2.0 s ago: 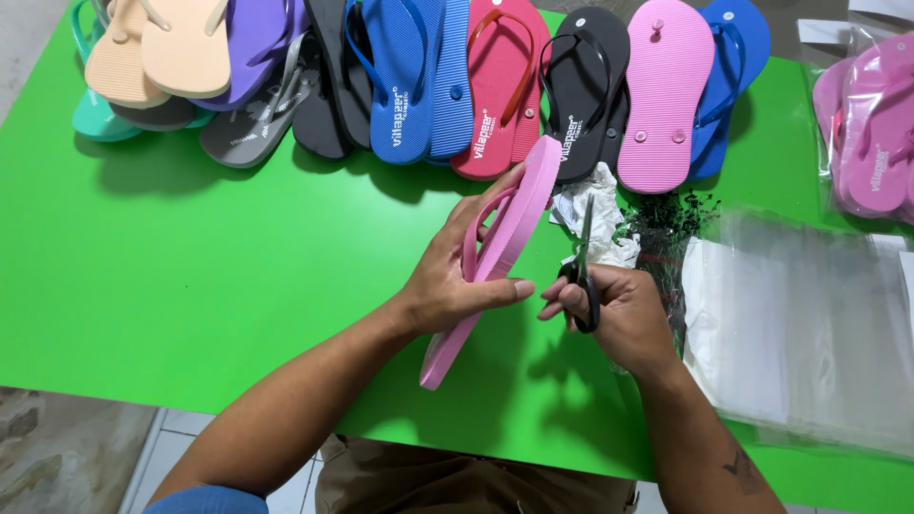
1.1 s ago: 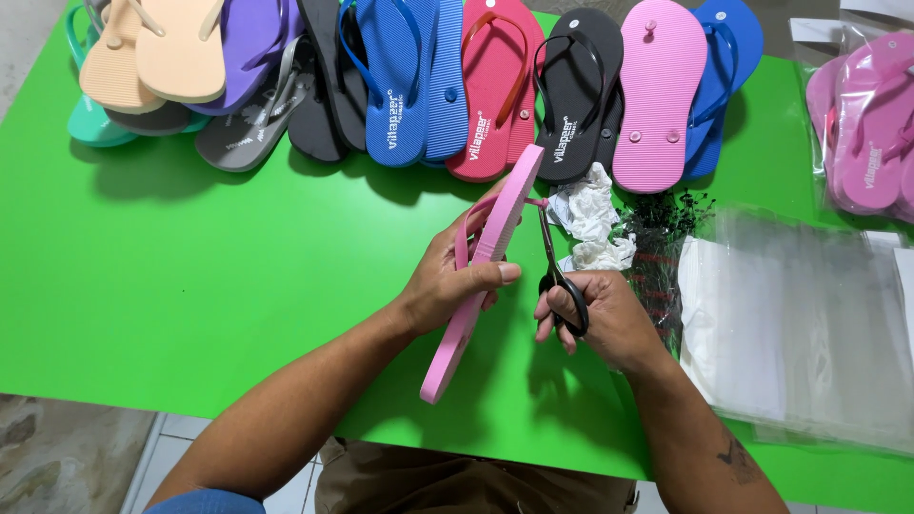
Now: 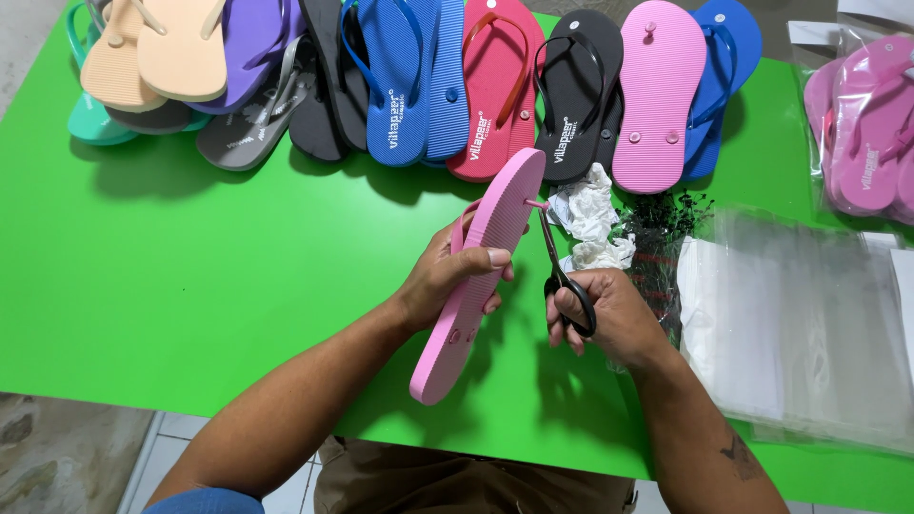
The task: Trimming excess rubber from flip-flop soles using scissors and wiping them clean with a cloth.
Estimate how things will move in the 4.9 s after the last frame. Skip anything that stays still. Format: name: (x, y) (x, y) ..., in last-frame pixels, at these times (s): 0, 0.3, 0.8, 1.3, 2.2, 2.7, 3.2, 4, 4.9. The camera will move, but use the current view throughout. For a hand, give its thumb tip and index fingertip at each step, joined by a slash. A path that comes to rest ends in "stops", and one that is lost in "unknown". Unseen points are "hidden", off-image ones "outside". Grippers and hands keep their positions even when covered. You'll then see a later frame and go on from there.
pink flip-flop: (478, 276) (478, 275) (479, 276) (483, 278) (495, 313) (487, 332) stops
black-handled scissors: (557, 271) (560, 270) (556, 272) (574, 265) (611, 242) (597, 246) (596, 246) (568, 273) (565, 277)
left hand: (502, 259)/(517, 216) (500, 250)/(518, 217) (502, 249)/(518, 222) (498, 232)/(524, 227) (532, 262)/(498, 184) (531, 271)/(536, 250) (527, 271)/(539, 248) (525, 261)/(524, 242) (517, 260)/(521, 245)
right hand: (549, 288)/(547, 319) (550, 291)/(552, 319) (549, 290)/(548, 322) (553, 293)/(557, 309) (570, 256)/(579, 258) (555, 264)/(564, 266) (555, 262)/(563, 267) (559, 302)/(589, 286) (568, 302)/(595, 293)

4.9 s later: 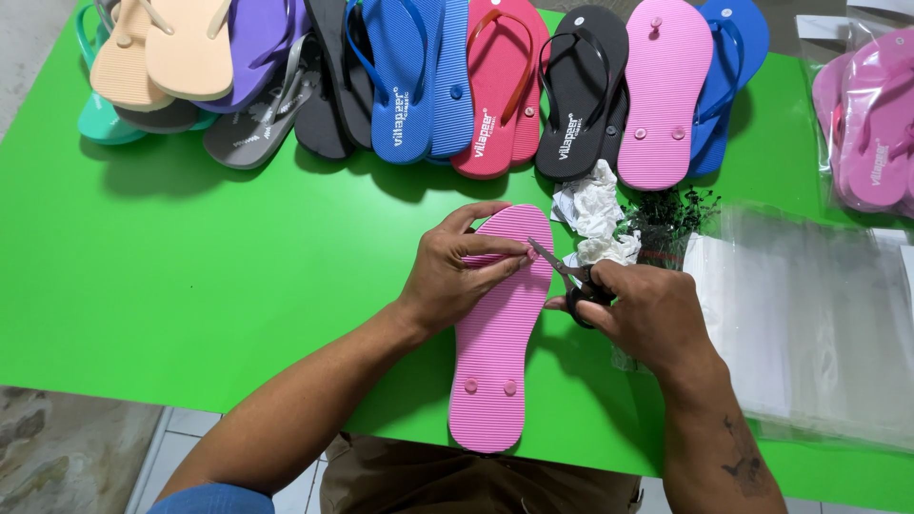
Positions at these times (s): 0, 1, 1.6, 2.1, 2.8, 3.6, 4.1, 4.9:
black-handled scissors: (570, 274) (563, 274) (562, 277) (560, 272) (566, 272) (565, 276) (562, 272) (617, 250)
right hand: (573, 299)/(601, 290) (568, 299)/(602, 287) (570, 301)/(599, 289) (562, 295)/(594, 280) (564, 291)/(599, 290) (562, 293)/(601, 296) (556, 293)/(593, 289) (574, 258)/(590, 253)

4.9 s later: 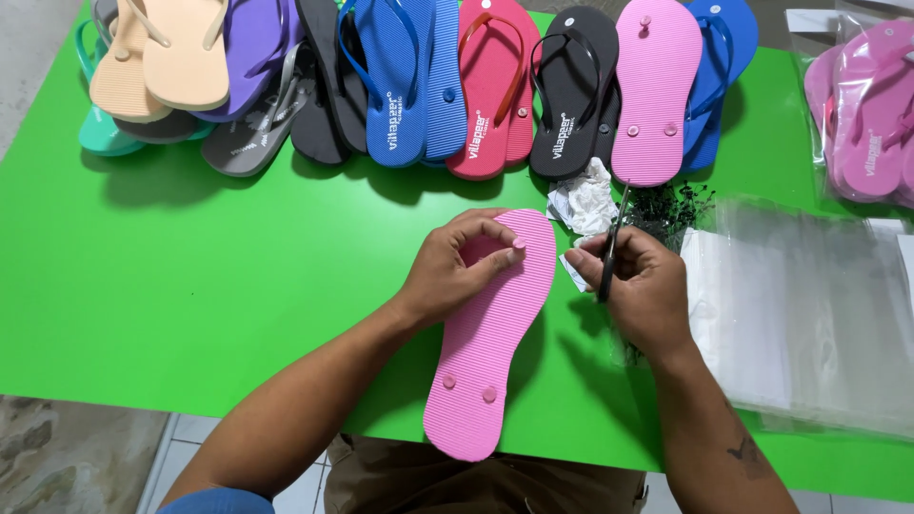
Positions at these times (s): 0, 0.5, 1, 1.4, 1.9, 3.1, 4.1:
pink flip-flop: (488, 333) (474, 318) (504, 319) (505, 323) (493, 286) (495, 277) (495, 292)
black-handled scissors: (611, 246) (610, 238) (641, 237) (646, 240) (646, 226) (587, 284) (546, 301)
left hand: (517, 254)/(518, 241) (506, 256)/(518, 255) (533, 244)/(546, 252) (537, 278)/(543, 263) (509, 244)/(511, 228) (515, 253)/(518, 200) (521, 278)/(527, 216)
right hand: (569, 255)/(585, 249) (558, 262)/(571, 237) (581, 243)/(597, 234) (577, 246)/(598, 240) (598, 251)/(608, 209) (546, 290)/(561, 268) (530, 296)/(538, 275)

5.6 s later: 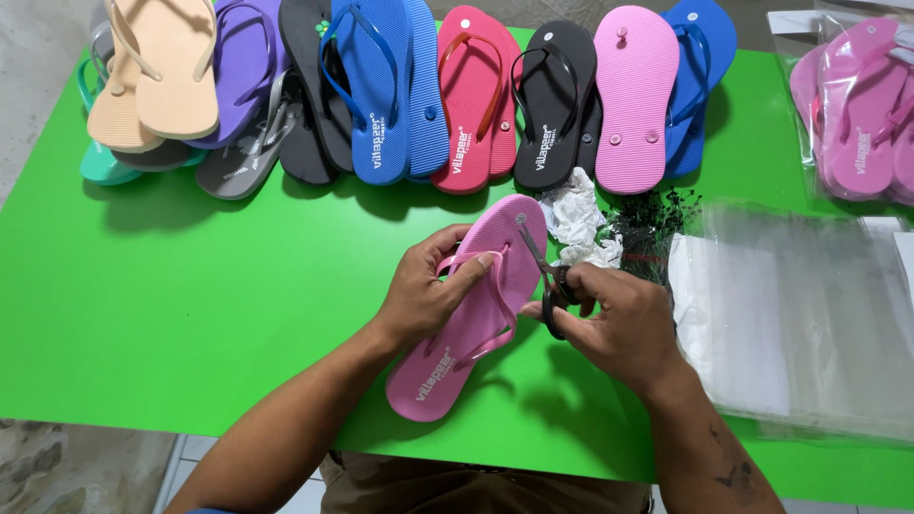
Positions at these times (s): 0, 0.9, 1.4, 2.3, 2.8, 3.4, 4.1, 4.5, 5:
pink flip-flop: (471, 308) (464, 305) (470, 298) (498, 293) (488, 277) (492, 266) (475, 250) (525, 215) (507, 172)
black-handled scissors: (548, 276) (534, 299) (560, 274) (602, 244) (597, 245) (598, 246) (581, 260) (686, 220) (565, 285)
left hand: (489, 254)/(498, 230) (479, 256)/(480, 218) (481, 245)/(477, 212) (488, 253)/(487, 241) (476, 231)/(471, 223) (480, 242)/(480, 226) (449, 213)/(430, 202) (436, 209)/(441, 196) (432, 197)/(431, 195)
right hand: (531, 306)/(563, 295) (529, 333)/(564, 329) (526, 303)/(537, 282) (557, 267)/(560, 263) (553, 270)/(552, 263) (558, 271)/(558, 264) (547, 289)/(548, 256) (621, 234)/(649, 205) (535, 299)/(542, 281)

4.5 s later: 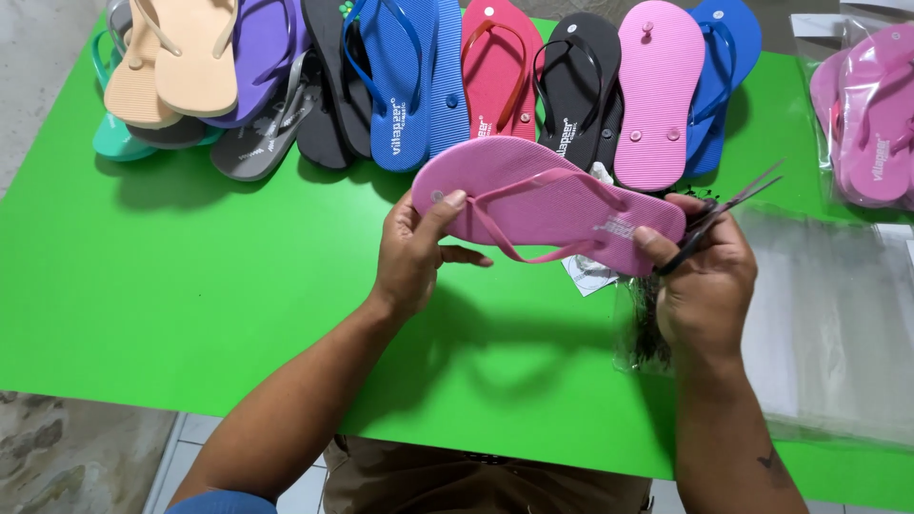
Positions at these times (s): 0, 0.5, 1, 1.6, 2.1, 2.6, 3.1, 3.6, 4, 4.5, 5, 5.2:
pink flip-flop: (547, 207) (525, 165) (546, 198) (543, 225) (539, 208) (532, 192) (539, 202) (535, 191) (526, 157) (492, 285) (490, 275) (488, 277)
black-handled scissors: (710, 218) (586, 279) (545, 289) (553, 294) (543, 293) (523, 288) (530, 287) (522, 295) (608, 282) (616, 242) (589, 252) (581, 256)
left hand: (459, 198)/(463, 185) (457, 185)/(454, 183) (498, 218)/(490, 213) (509, 229)/(500, 227) (502, 226)/(494, 220) (497, 219)/(487, 213) (501, 223)/(492, 217) (489, 210)/(484, 210) (437, 175)/(438, 182) (476, 191)/(470, 202) (476, 194)/(472, 171) (471, 203)/(462, 183)
right hand: (643, 231)/(672, 202) (554, 292)/(562, 274) (525, 309)/(536, 325) (538, 318)/(553, 331) (525, 313)/(540, 331) (513, 306)/(509, 332) (511, 306)/(519, 325) (502, 313)/(517, 333) (572, 310)/(569, 297) (562, 282)/(576, 243) (539, 279)/(554, 247) (540, 283)/(559, 252)

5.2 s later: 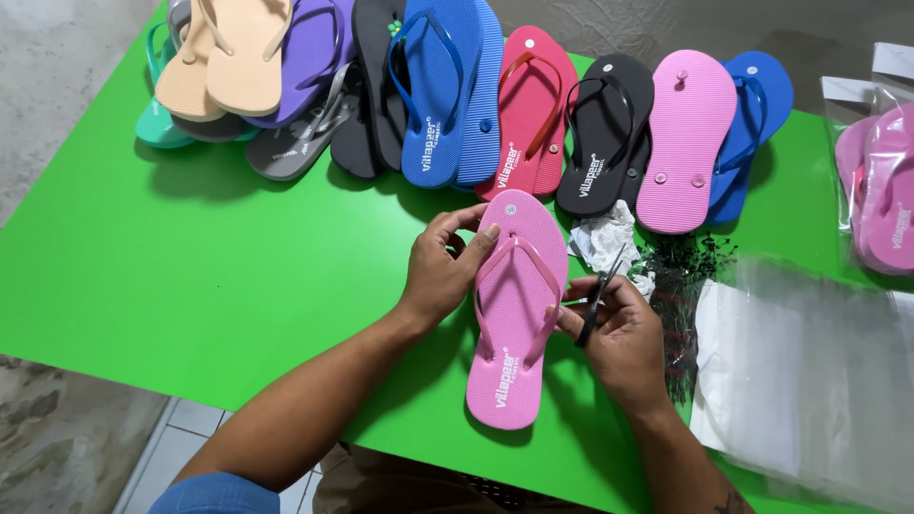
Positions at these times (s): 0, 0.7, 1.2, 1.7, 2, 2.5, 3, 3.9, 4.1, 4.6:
pink flip-flop: (514, 307) (504, 332) stops
black-handled scissors: (598, 291) (721, 207) (766, 172) (739, 277) (664, 290) (653, 288) (645, 284) (631, 281) (627, 298) (700, 292)
pink flip-flop: (684, 141) (684, 141) (692, 137) (610, 158) (532, 215) (556, 272) (557, 284) (562, 296) (538, 296) (535, 367)
left hand: (496, 227)/(488, 206) (463, 246)/(494, 223) (472, 239)/(491, 220) (517, 241)/(498, 186) (518, 236)/(496, 188) (546, 276)/(520, 209) (545, 297)/(519, 218) (563, 336)/(542, 247) (552, 301)/(540, 236) (563, 338)/(571, 323)
right hand: (555, 313)/(576, 284) (671, 213)/(732, 210) (702, 188)/(739, 187) (655, 274)/(687, 271) (590, 307)/(619, 291) (576, 304)/(610, 283) (576, 303)/(591, 277) (571, 319)/(575, 276) (546, 337)/(564, 284) (625, 303)/(642, 283)

